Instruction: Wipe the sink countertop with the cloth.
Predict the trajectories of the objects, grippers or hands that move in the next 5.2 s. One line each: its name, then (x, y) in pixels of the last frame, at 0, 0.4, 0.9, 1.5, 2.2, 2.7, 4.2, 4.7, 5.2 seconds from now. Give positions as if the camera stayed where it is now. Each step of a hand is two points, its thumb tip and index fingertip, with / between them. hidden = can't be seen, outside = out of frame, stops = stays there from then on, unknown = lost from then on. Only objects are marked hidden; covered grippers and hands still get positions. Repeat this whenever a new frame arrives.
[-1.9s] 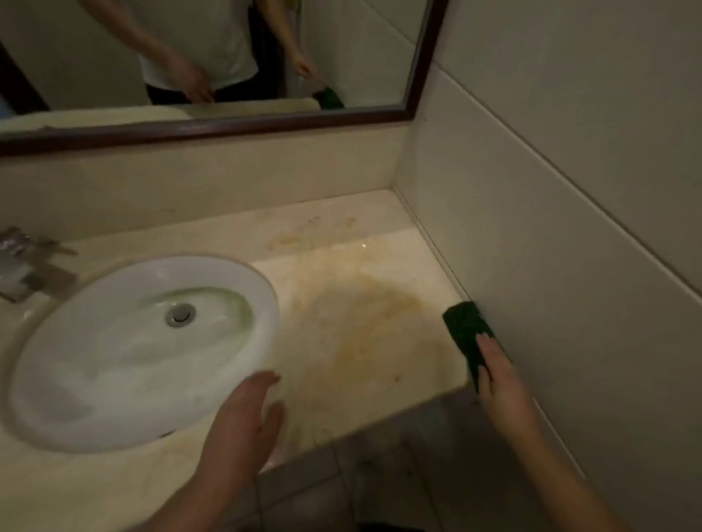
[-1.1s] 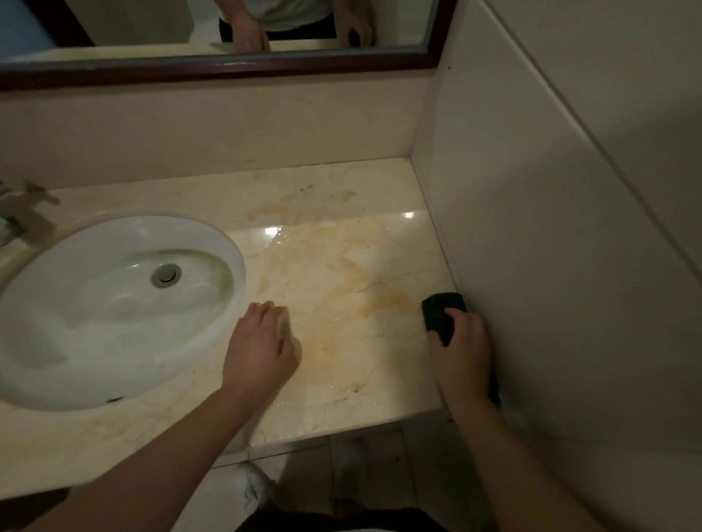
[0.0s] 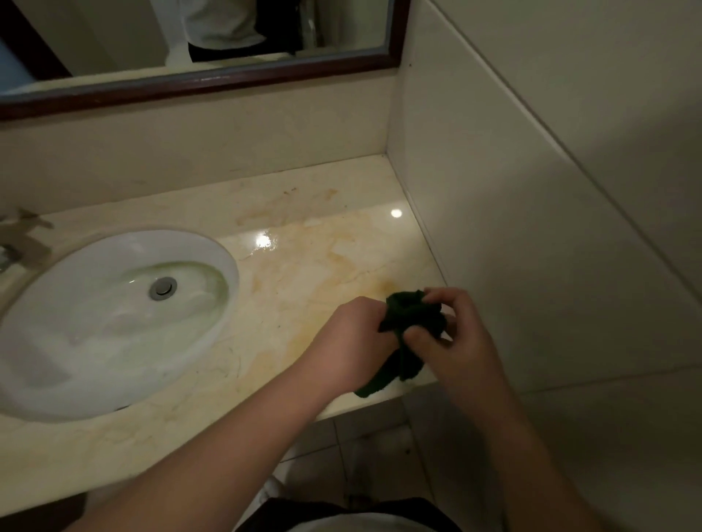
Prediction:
dark green cloth: (404, 335) (406, 354) (399, 319) (344, 331) (425, 342) (414, 334) (351, 290) (334, 294) (364, 290)
left hand: (394, 329)/(398, 346) (389, 317)/(412, 324) (281, 308)/(272, 295) (272, 319)/(260, 289) (272, 319)/(259, 289) (274, 319)/(259, 290) (262, 262)/(238, 245) (260, 263)/(238, 245) (267, 333)/(247, 302)
right hand: (409, 328)/(420, 304) (456, 339)/(439, 320) (375, 315)/(372, 277) (307, 345)/(315, 300) (404, 324)/(441, 301) (386, 317)/(417, 290) (326, 307)/(318, 270) (306, 308)/(302, 271) (333, 283)/(352, 252)

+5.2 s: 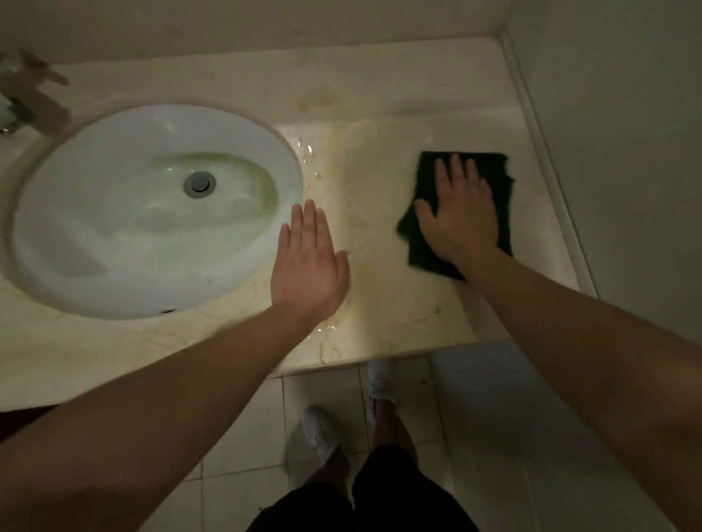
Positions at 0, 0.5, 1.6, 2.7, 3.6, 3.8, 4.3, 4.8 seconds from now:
dark green cloth: (458, 213) (485, 267) (483, 233) (364, 279) (448, 269) (336, 298) (378, 294) (340, 290)
left hand: (338, 249)/(315, 209) (338, 249)/(314, 208) (338, 245)/(314, 205) (261, 289)/(240, 260) (260, 293)/(242, 266) (260, 294)/(248, 274) (258, 295)/(247, 282) (170, 318)/(157, 278)
right hand: (421, 199)/(447, 163) (445, 250)/(484, 218) (449, 212)/(484, 182) (328, 302)/(308, 256) (411, 254)/(437, 214) (296, 301)/(306, 251) (340, 284)/(367, 239) (299, 290)/(311, 242)

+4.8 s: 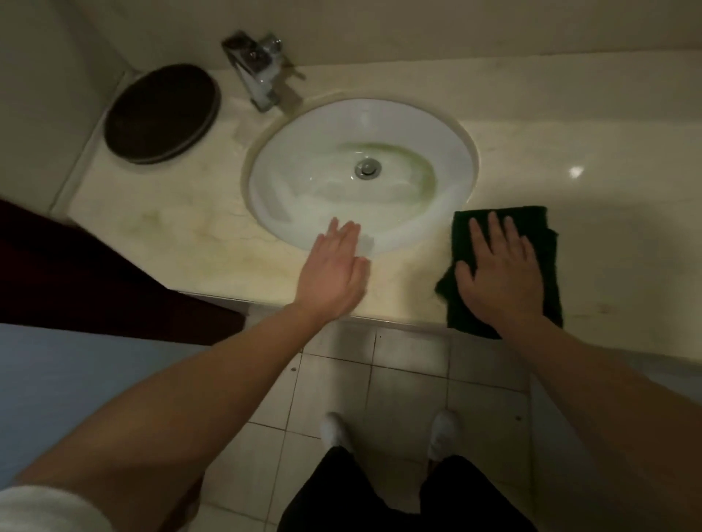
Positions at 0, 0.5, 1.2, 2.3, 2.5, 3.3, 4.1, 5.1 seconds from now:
dark green cloth: (501, 270) (383, 278) (305, 278) (474, 286) (336, 283) (258, 267) (230, 172) (201, 210)
left hand: (361, 256)/(354, 225) (251, 245)/(247, 214) (251, 246)/(248, 214) (252, 246)/(247, 216) (248, 243)/(246, 213) (284, 263)/(280, 229) (246, 169)/(241, 138) (212, 209)/(204, 183)
right hand: (463, 261)/(480, 223) (352, 260)/(387, 234) (280, 260)/(307, 230) (443, 266)/(494, 250) (307, 266)/(342, 238) (292, 269)/(307, 237) (260, 250)/(281, 226) (235, 250)/(246, 222)

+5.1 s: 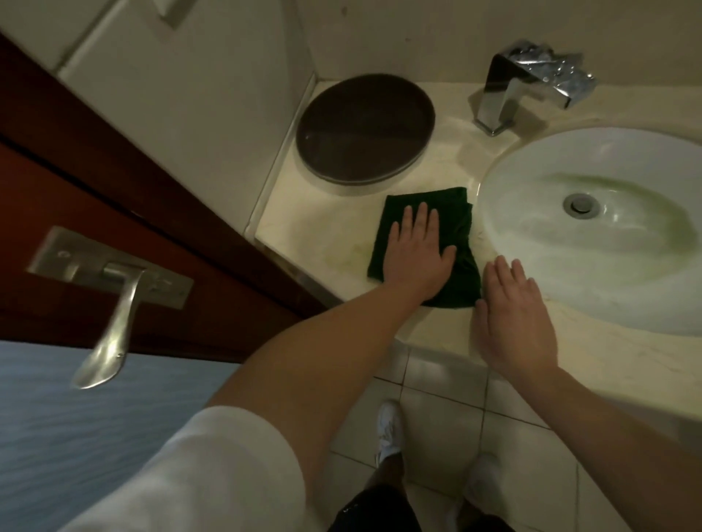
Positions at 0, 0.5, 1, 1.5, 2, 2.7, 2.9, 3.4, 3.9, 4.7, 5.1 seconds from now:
dark green cloth: (428, 247) (337, 235) (416, 285) (319, 232) (474, 319) (523, 320) (582, 348) (400, 249) (445, 205) (416, 294) (648, 363)
left hand: (451, 249)/(431, 214) (356, 226)/(329, 202) (440, 284)/(401, 250) (338, 226)/(304, 207) (508, 336)/(487, 288) (563, 328)/(522, 279) (633, 348)/(595, 296) (424, 246)/(391, 214) (473, 205)/(440, 173) (438, 302)/(418, 264) outside/(676, 323)
right hand: (485, 303)/(495, 269) (482, 298)/(493, 263) (487, 304)/(493, 268) (478, 302)/(489, 264) (539, 318)/(531, 282) (664, 345)/(675, 317) (666, 344)/(676, 314) (518, 304)/(536, 272) (517, 306)/(536, 270) (585, 345)/(594, 303) outside

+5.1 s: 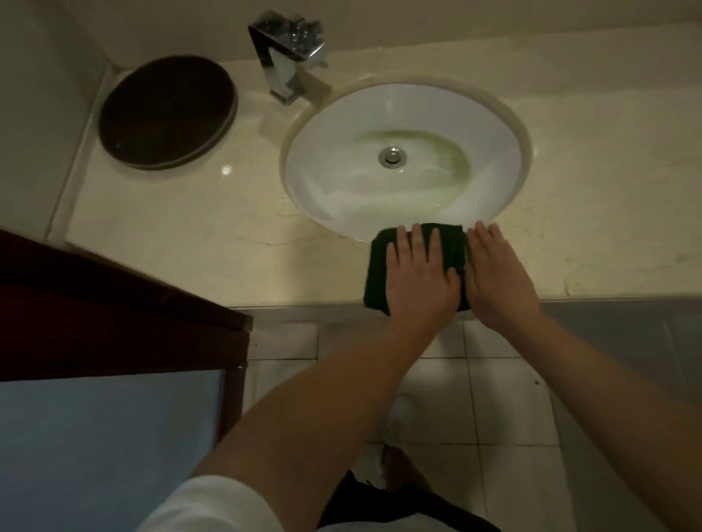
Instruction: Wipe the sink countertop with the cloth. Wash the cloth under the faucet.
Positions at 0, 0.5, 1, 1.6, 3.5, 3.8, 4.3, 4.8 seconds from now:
dark green cloth: (417, 269) (421, 271) (398, 197) (375, 123) (337, 108) (339, 112) (334, 117) (335, 103)
left hand: (449, 270)/(430, 233) (389, 257)/(382, 247) (361, 161)/(359, 163) (354, 103)/(361, 108) (323, 90)/(325, 96) (315, 78)/(318, 76) (314, 96)/(313, 96) (317, 78)/(324, 76)
right hand: (471, 259)/(473, 241) (454, 255)/(458, 242) (428, 168)/(417, 150) (384, 82)/(395, 92) (328, 72)/(333, 93) (331, 83)/(334, 95) (321, 96)/(319, 107) (333, 69)/(337, 93)

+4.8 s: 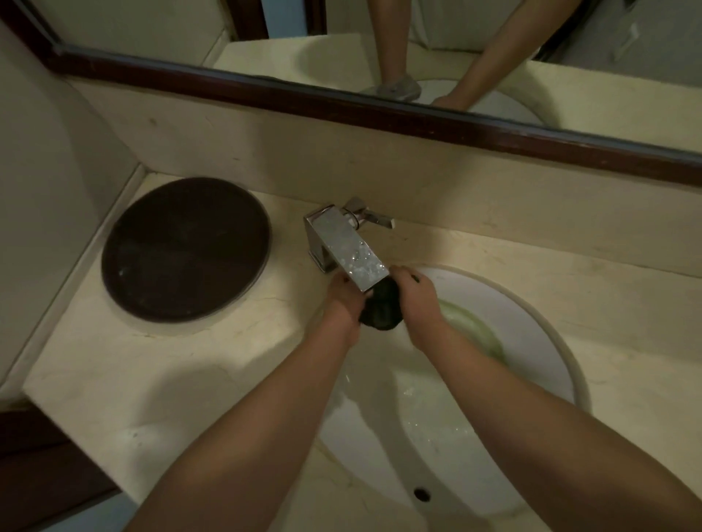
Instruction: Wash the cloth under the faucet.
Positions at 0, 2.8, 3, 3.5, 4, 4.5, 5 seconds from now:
dark green cloth: (381, 305) (373, 304) (375, 309) (395, 306) (372, 307) (381, 304) (382, 297)
right hand: (387, 271)/(385, 288) (376, 293)/(372, 300) (390, 296)/(379, 306) (414, 282)/(410, 289) (372, 283)/(361, 285) (385, 284)/(373, 290) (393, 282)/(382, 290)

